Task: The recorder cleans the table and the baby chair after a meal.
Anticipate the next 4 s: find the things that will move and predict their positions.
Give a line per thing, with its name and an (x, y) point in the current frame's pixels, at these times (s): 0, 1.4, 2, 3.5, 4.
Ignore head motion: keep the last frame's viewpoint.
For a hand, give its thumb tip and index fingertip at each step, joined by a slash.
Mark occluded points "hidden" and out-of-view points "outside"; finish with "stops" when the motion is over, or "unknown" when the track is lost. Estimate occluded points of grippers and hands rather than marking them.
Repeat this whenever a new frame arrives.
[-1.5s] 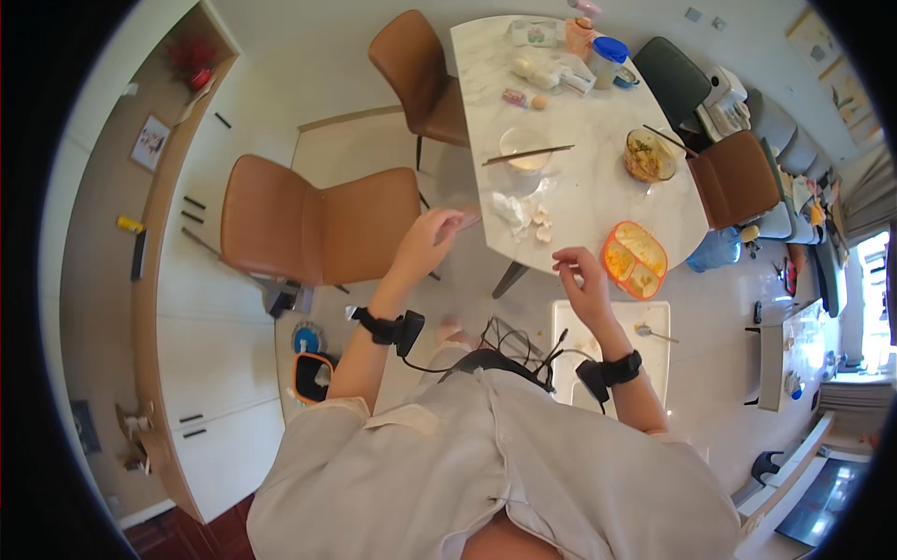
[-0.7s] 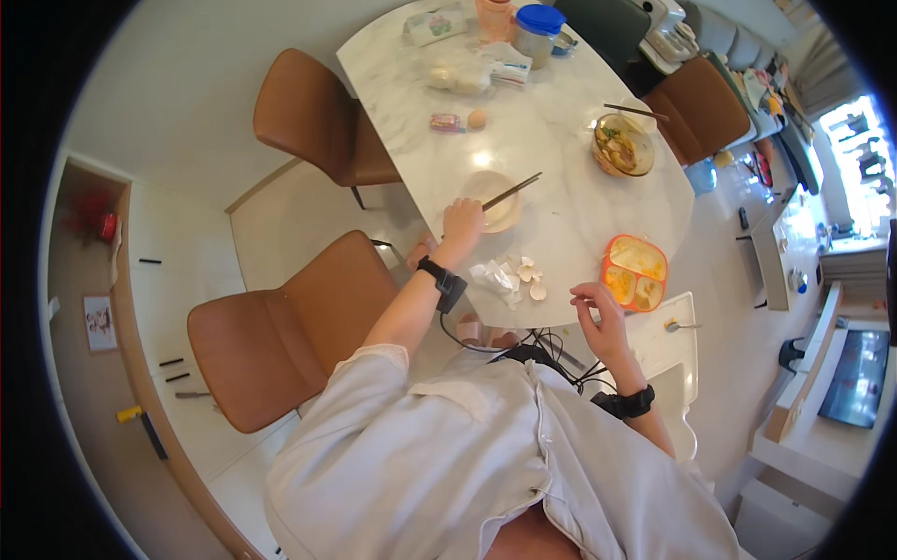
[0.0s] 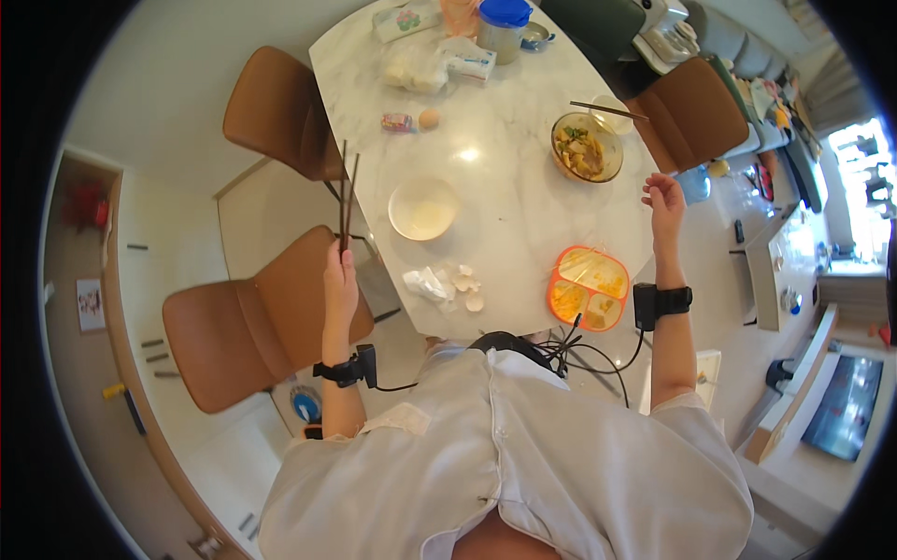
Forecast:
dark wooden chopsticks: (346, 199) (593, 240) (557, 215) (622, 204) (548, 198)
dark wooden chopsticks: (608, 109) (608, 109) (608, 109) (629, 193) hidden
orange divided plate: (589, 288) (580, 295) (538, 255) stops
left hand: (349, 251)/(348, 243) (559, 259)/(561, 242) (529, 242)/(526, 234) (610, 249)/(595, 222) (551, 252)/(544, 246)
right hand: (653, 188)/(653, 176) (607, 303)/(598, 292) (561, 267)/(553, 264) (609, 236)/(590, 226) (715, 65)/(704, 56)

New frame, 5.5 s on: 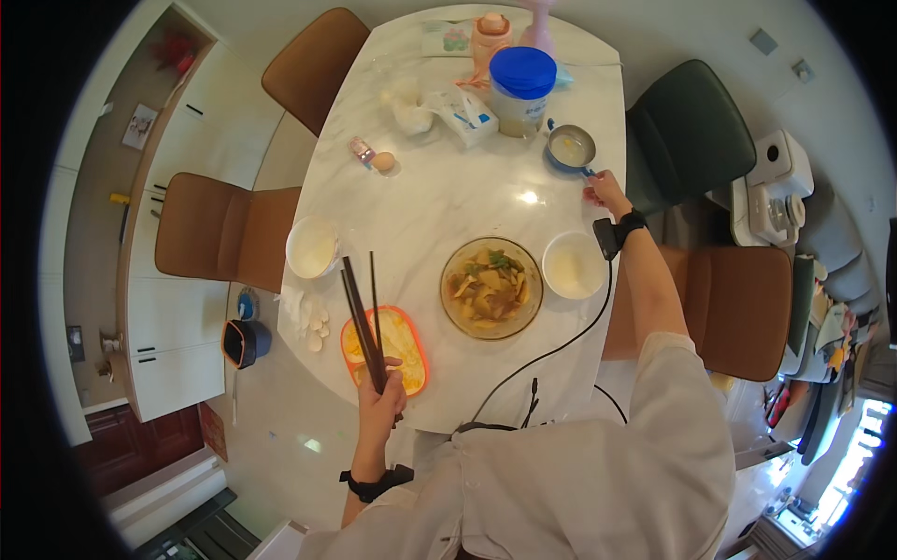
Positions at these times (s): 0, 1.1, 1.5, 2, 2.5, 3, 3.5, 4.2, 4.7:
dark wooden chopsticks: (364, 325) (302, 312) (267, 260) (380, 300) (289, 325) (306, 333) (325, 316) (287, 307) (268, 313)
blue steel bowl with handles: (570, 148) (519, 252) (395, 336) (402, 373) (344, 364) (351, 368) (359, 374) (313, 361) (296, 357)
white ceramic bowl: (575, 265) (575, 265) (575, 265) (575, 265) (587, 247) (594, 248) (359, 352) (296, 364) (323, 254)
left hand: (396, 374)/(396, 366) (335, 352)/(337, 348) (296, 283)/(298, 278) (390, 350)/(400, 330) (312, 364)/(326, 368) (330, 369)/(333, 356) (345, 357)/(350, 346) (309, 352)/(313, 334) (288, 357)/(290, 340)
right hand: (586, 178)/(588, 180) (576, 264)/(579, 283) (457, 346)/(458, 364) (449, 397)/(441, 393) (603, 268)/(594, 269) (600, 281)/(603, 252) (402, 358)/(392, 340) (331, 375)/(312, 361) (343, 269)/(345, 253)

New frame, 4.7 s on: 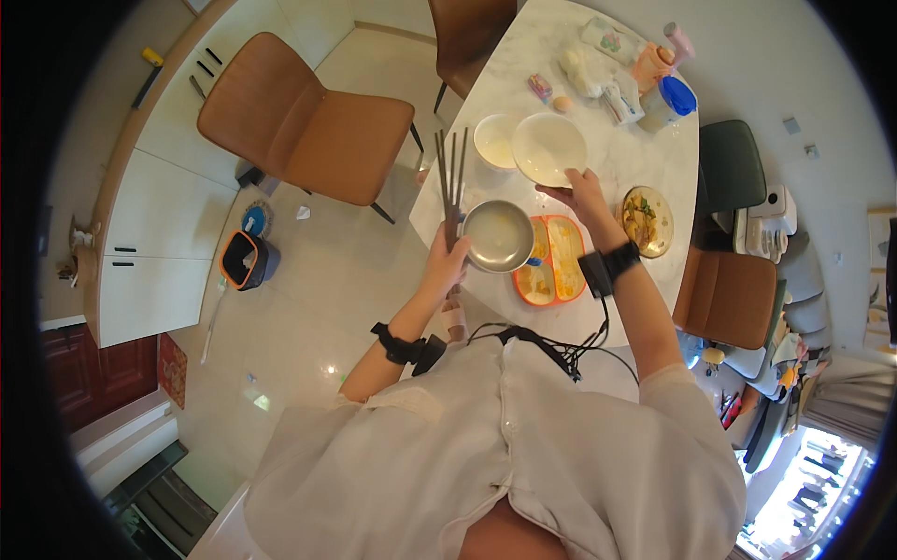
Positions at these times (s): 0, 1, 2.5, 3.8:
dark wooden chopsticks: (451, 185) (482, 135) (495, 199) (535, 167)
blue steel bowl with handles: (498, 235) (513, 170) stops
white ceramic bowl: (549, 150) (530, 182) stops
left hand: (468, 238)/(463, 222) (494, 169)/(476, 148) (469, 240)/(468, 220) (507, 192)/(513, 175)
right hand: (569, 168)/(558, 157) (546, 184)/(545, 185) (549, 256)/(562, 246) (612, 312)/(617, 310)

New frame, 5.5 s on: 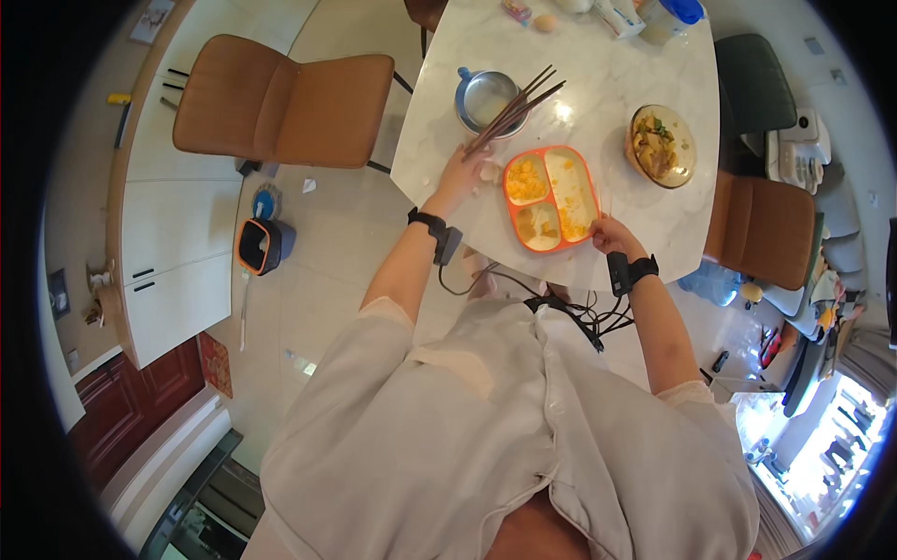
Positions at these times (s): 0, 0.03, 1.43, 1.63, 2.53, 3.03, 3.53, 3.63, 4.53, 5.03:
orange divided plate: (551, 199) (547, 198) (547, 197) (547, 196) (577, 201) (579, 191) (582, 186) (587, 184) (605, 206) (544, 323)
crumpled white tissue: (444, 182) (444, 182) (444, 182) (444, 182) (444, 182) (448, 176) (453, 170) (454, 169) (457, 178) (412, 133)
thin clear straw: hidden hidden hidden hidden (635, 198) (638, 199) (646, 200) (652, 199) (657, 262) (578, 386)
left hand: (481, 163)/(486, 152) (481, 165)/(486, 155) (508, 217)/(510, 220) (511, 221)/(511, 223) (494, 166)/(494, 166) (480, 125)/(476, 124) (487, 121)/(477, 111) (451, 137)/(440, 128) (458, 163)/(465, 153) (399, 149)/(409, 136)
right hand: (588, 224)/(588, 215) (587, 224)/(588, 215) (588, 216)/(591, 208) (587, 216)/(594, 211) (613, 241)/(607, 218) (612, 239)/(609, 216) (613, 235)/(613, 213) (621, 233)/(621, 210) (618, 275)/(628, 265) (533, 382)/(546, 369)

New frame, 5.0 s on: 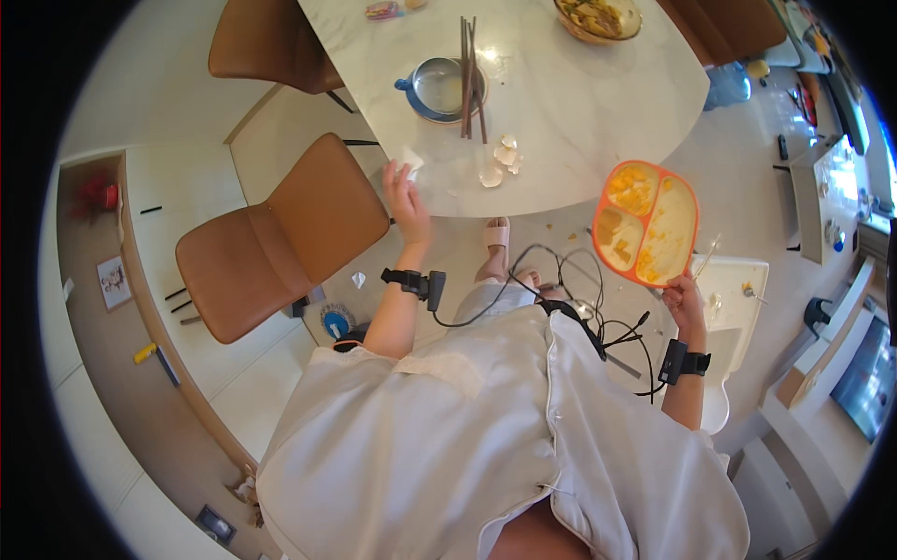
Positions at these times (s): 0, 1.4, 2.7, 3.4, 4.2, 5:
orange divided plate: (646, 224) (564, 231) (579, 222) (588, 222) (662, 267) (661, 373)
crumpled white tissue: (409, 162) (574, 198) (521, 86) (531, 74) (690, 195) hidden
broken eggshells: (500, 160) (569, 229) (570, 220) (580, 219) (655, 271) (654, 370)
metal spoon: (754, 294) (754, 294) (754, 294) (754, 294) (754, 294) (742, 278)
thin clear straw: (708, 256) hidden hidden hidden (675, 319) (642, 381)
left hand: (411, 183)/(410, 166) (564, 213)/(575, 204) (517, 96)/(517, 85) (528, 84)/(529, 73) (680, 184)/(684, 184) (733, 262)/(738, 258)
right hand: (671, 280)/(673, 261) (566, 265)/(572, 247) (583, 264)/(590, 250) (589, 266)/(598, 252) (647, 316)/(658, 303) (631, 391)/(639, 389)

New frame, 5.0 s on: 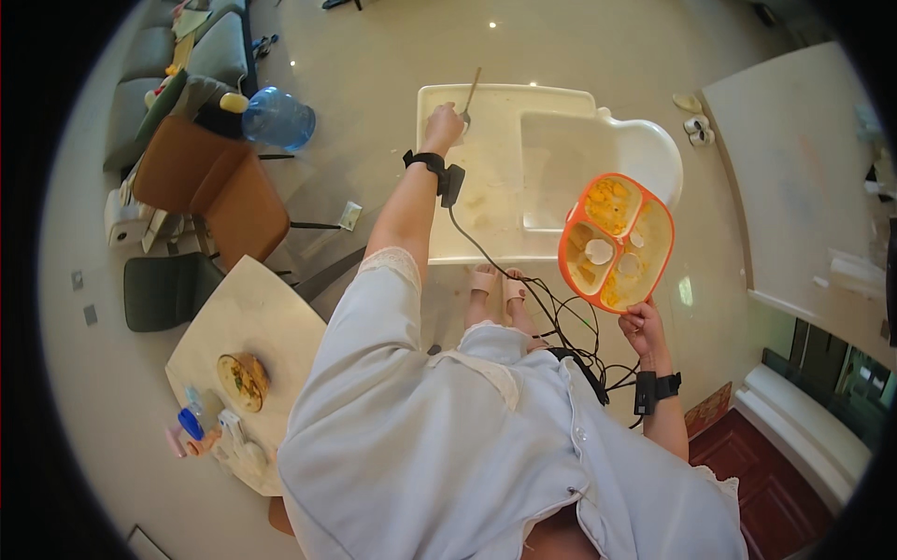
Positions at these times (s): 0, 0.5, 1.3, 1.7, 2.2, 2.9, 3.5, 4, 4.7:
orange divided plate: (617, 244) (623, 259) (581, 225) (602, 244) (615, 273) (616, 276) (609, 273) stops
crumpled white tissue: hidden hidden hidden (467, 106) (492, 161) (485, 150) (504, 193) (442, 104) (490, 98)
broken eggshells: (614, 252) (618, 267) (561, 233) (593, 249) (605, 278) (605, 282) (598, 282) (596, 284) (598, 290)
metal spoon: (471, 98) (543, 101) (640, 235) (623, 264) (633, 289) (632, 295) (628, 294) stops
thin clear straw: (615, 298) (664, 310) (638, 275) (650, 296) (662, 320) (651, 340) hidden hidden hidden
left hand: (456, 113)/(452, 102) (519, 108)/(517, 104) (625, 265)/(622, 248) (469, 110)/(466, 94) (470, 175)/(494, 161) (464, 160)/(485, 157) (486, 196)/(507, 188) (432, 108)/(444, 100) (471, 106)/(491, 92)
right hand: (630, 308)/(636, 283) (627, 322)/(636, 302) (597, 295)/(602, 269) (616, 308)/(622, 285) (622, 336)/(630, 312) (613, 342)/(623, 320) (609, 339)/(619, 318) (611, 341)/(621, 316) (605, 344)/(614, 322)

